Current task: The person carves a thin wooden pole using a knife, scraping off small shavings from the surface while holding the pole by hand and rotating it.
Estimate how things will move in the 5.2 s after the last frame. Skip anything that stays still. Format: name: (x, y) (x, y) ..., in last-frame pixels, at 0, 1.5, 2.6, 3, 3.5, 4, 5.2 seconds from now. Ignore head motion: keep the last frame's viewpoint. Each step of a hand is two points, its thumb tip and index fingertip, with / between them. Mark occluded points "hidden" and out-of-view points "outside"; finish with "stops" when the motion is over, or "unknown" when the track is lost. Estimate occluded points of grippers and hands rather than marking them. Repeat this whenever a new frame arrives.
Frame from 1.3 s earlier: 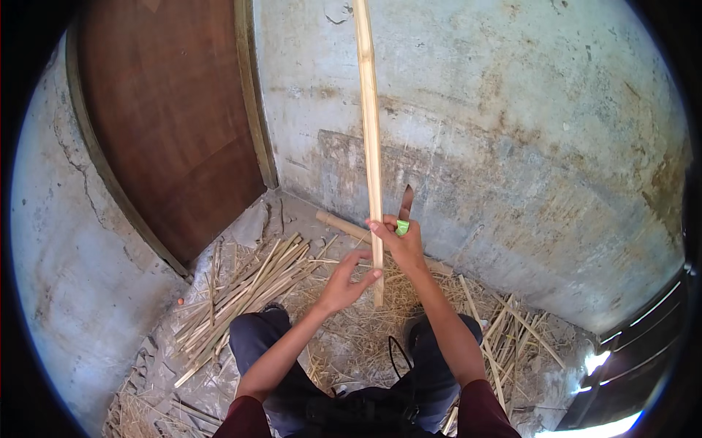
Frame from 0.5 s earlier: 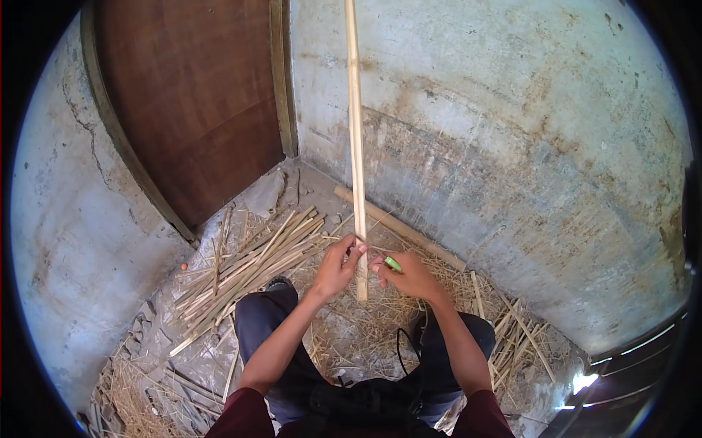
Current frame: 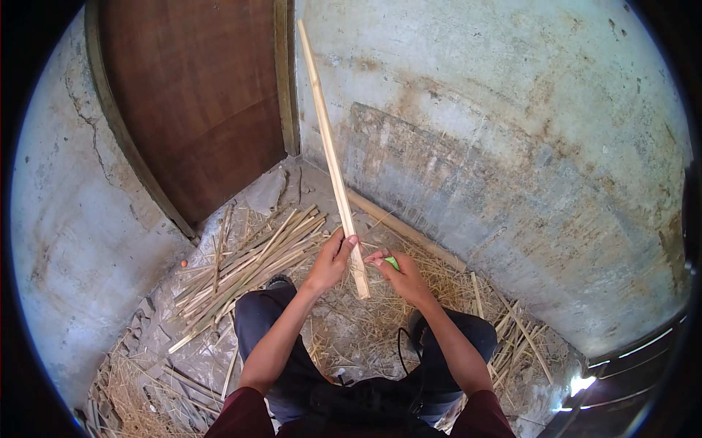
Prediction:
long thin bamboo pole: (332, 162) (336, 175) (444, 174) (422, 161) (416, 175) (436, 204) (425, 195)
green-handled knife: (381, 258) (436, 227) (400, 244) (384, 242) (383, 238) (388, 259) (386, 252)
left hand: (355, 238)/(358, 238) (347, 245)/(350, 248) (377, 265)/(369, 264) (366, 267)/(368, 285) (358, 272)/(355, 284) (363, 284)/(353, 285) (362, 284)/(352, 286)
right hand: (375, 261)/(369, 261) (435, 232)/(433, 232) (389, 243)/(390, 231) (403, 251)/(408, 240) (389, 259)/(393, 248) (397, 259)/(396, 252) (391, 259)/(389, 250)

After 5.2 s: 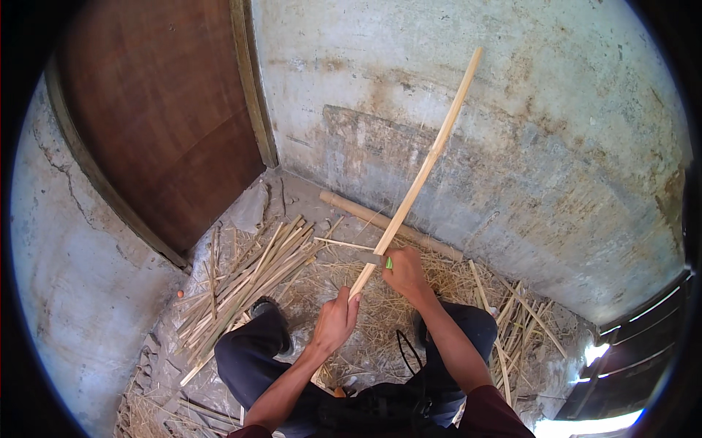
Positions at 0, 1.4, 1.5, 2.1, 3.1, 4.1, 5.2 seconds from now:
long thin bamboo pole: (411, 195) (422, 189) (423, 189) (416, 186) (429, 199) (454, 221) (460, 234)
green-handled knife: (378, 260) (375, 271) (376, 272) (391, 249) (433, 216) (469, 214) (526, 216)
left hand: (358, 297)/(349, 301) (358, 298)/(349, 299) (359, 299)/(350, 300) (362, 299)/(353, 301) (362, 308)/(354, 309) (362, 325)/(355, 321) (352, 332)/(345, 330)
right hand: (384, 266)/(381, 258) (381, 265)/(381, 259) (383, 264)/(383, 257) (387, 252)/(383, 243) (438, 221)/(435, 211) (466, 218)/(467, 214) (510, 213)/(503, 215)

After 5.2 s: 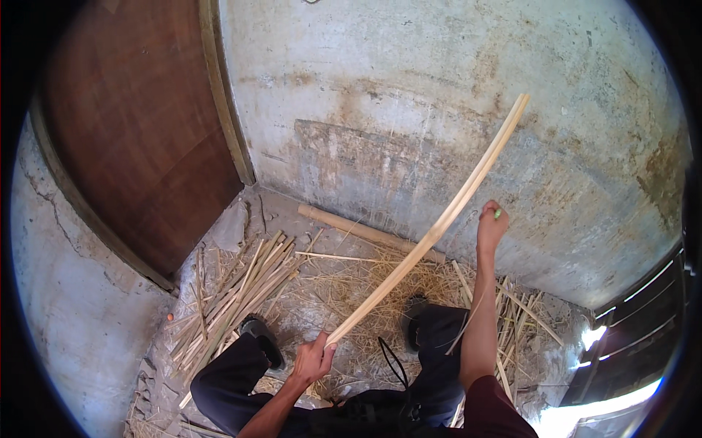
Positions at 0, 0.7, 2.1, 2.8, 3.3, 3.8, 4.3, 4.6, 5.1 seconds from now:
long thin bamboo pole: (431, 238) (398, 236) (381, 241) (359, 229) (360, 234) (358, 234) (359, 236) stops
green-handled knife: (497, 212) (436, 215) (420, 219) (332, 283) (325, 296) (333, 285) (346, 274) (334, 287) (340, 278)
left hand: (334, 344)/(327, 343) (332, 337)/(334, 351) (345, 311)/(340, 314) (326, 304)/(322, 308) (327, 305)/(325, 309) (326, 306)/(322, 314) stops
right hand: (480, 211)/(473, 214) (419, 219)/(406, 212) (410, 231)/(415, 223) (343, 296)/(343, 289) (340, 307)/(341, 304) (345, 295)/(349, 295) (353, 288)/(357, 285) (349, 296)/(352, 296) (358, 282)/(361, 282)

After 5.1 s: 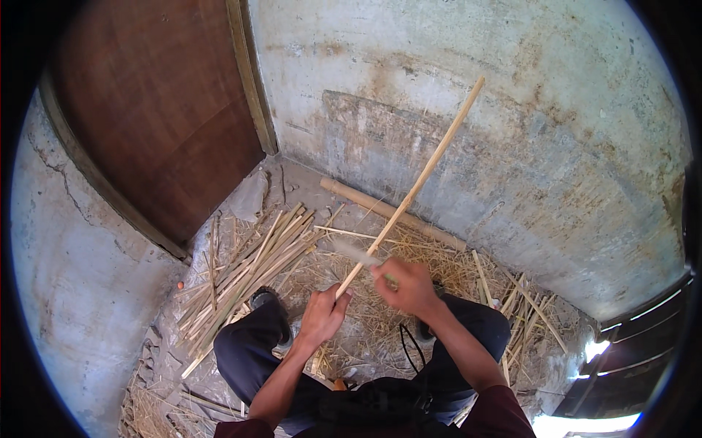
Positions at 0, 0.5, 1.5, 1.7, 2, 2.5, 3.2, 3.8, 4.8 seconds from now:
long thin bamboo pole: (395, 217) (398, 221) (407, 223) (408, 227) (412, 222) (408, 217) (421, 223) (420, 224) (386, 239)
green-handled knife: (366, 260) (400, 224) (412, 223) (418, 222) (426, 216) (447, 213) (448, 216) (458, 210) (413, 234)
left hand: (348, 292)/(345, 296) (350, 295)/(347, 297) (353, 298)/(349, 302) (354, 300)/(350, 303) (355, 299)/(351, 303) (352, 298)/(348, 303) (351, 304)/(344, 311) (349, 301)/(346, 309) (363, 291)/(358, 290)
right hand: (385, 266)/(389, 266) (402, 248)/(405, 249) (420, 239)/(421, 239) (423, 239)/(425, 237) (435, 226)/(439, 230) (449, 224)/(451, 224) (446, 232)/(455, 219) (430, 224)/(435, 209) (387, 250)/(395, 232)

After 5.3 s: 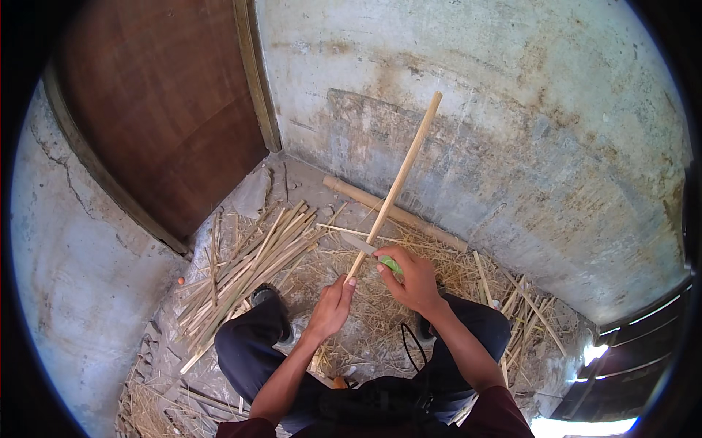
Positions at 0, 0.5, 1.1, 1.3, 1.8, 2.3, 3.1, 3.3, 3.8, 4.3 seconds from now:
long thin bamboo pole: (371, 239) (373, 241) (376, 240) (378, 242) (383, 241) (392, 251) (389, 246) (388, 244) (395, 249) (397, 252)
green-handled knife: (371, 252) (372, 254) (396, 232) (399, 237) (390, 246) (425, 219) (440, 192) (436, 193) (485, 145) (461, 174)
left hand: (353, 280)/(351, 288) (354, 287)/(347, 285) (355, 290)/(348, 292) (356, 290)/(348, 291) (358, 286)/(350, 286) (366, 293)/(356, 296) (362, 293)/(352, 292) (362, 294)/(352, 296) (362, 294)/(358, 309) (358, 290)/(354, 318)
right hand: (382, 266)/(381, 254) (384, 268)/(382, 264) (408, 245)/(405, 243) (408, 249)/(407, 243) (405, 253)/(402, 246) (431, 226)/(430, 223) (451, 198)/(445, 192) (453, 198)/(447, 194) (493, 164)/(490, 162) (476, 186)/(469, 179)

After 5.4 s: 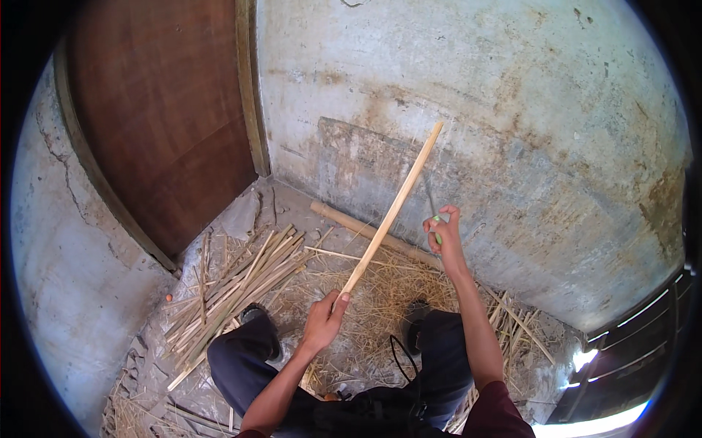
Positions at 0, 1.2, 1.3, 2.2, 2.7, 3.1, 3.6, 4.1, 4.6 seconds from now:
long thin bamboo pole: (366, 258) (366, 263) (367, 263) (365, 268) (370, 272) (369, 270) (372, 270) (371, 272) (367, 265)
green-handled knife: (433, 214) (366, 266) (366, 266) (371, 269) (370, 267) (379, 260) (384, 263) (388, 264) (383, 259)
left hand: (346, 295)/(343, 304) (351, 296)/(342, 304) (352, 297)/(342, 304) (353, 299)/(343, 305) (358, 297)/(346, 303) (358, 297)/(346, 302) (358, 298)/(346, 302) (359, 301)/(347, 305) (354, 297)/(343, 301)
right hand: (432, 222)/(438, 212) (383, 279)/(385, 278) (384, 278)/(385, 277) (383, 276)/(386, 268) (384, 276)/(386, 274) (394, 267)/(394, 259) (390, 273)/(388, 266) (404, 266)/(398, 258) (386, 268)/(383, 259)

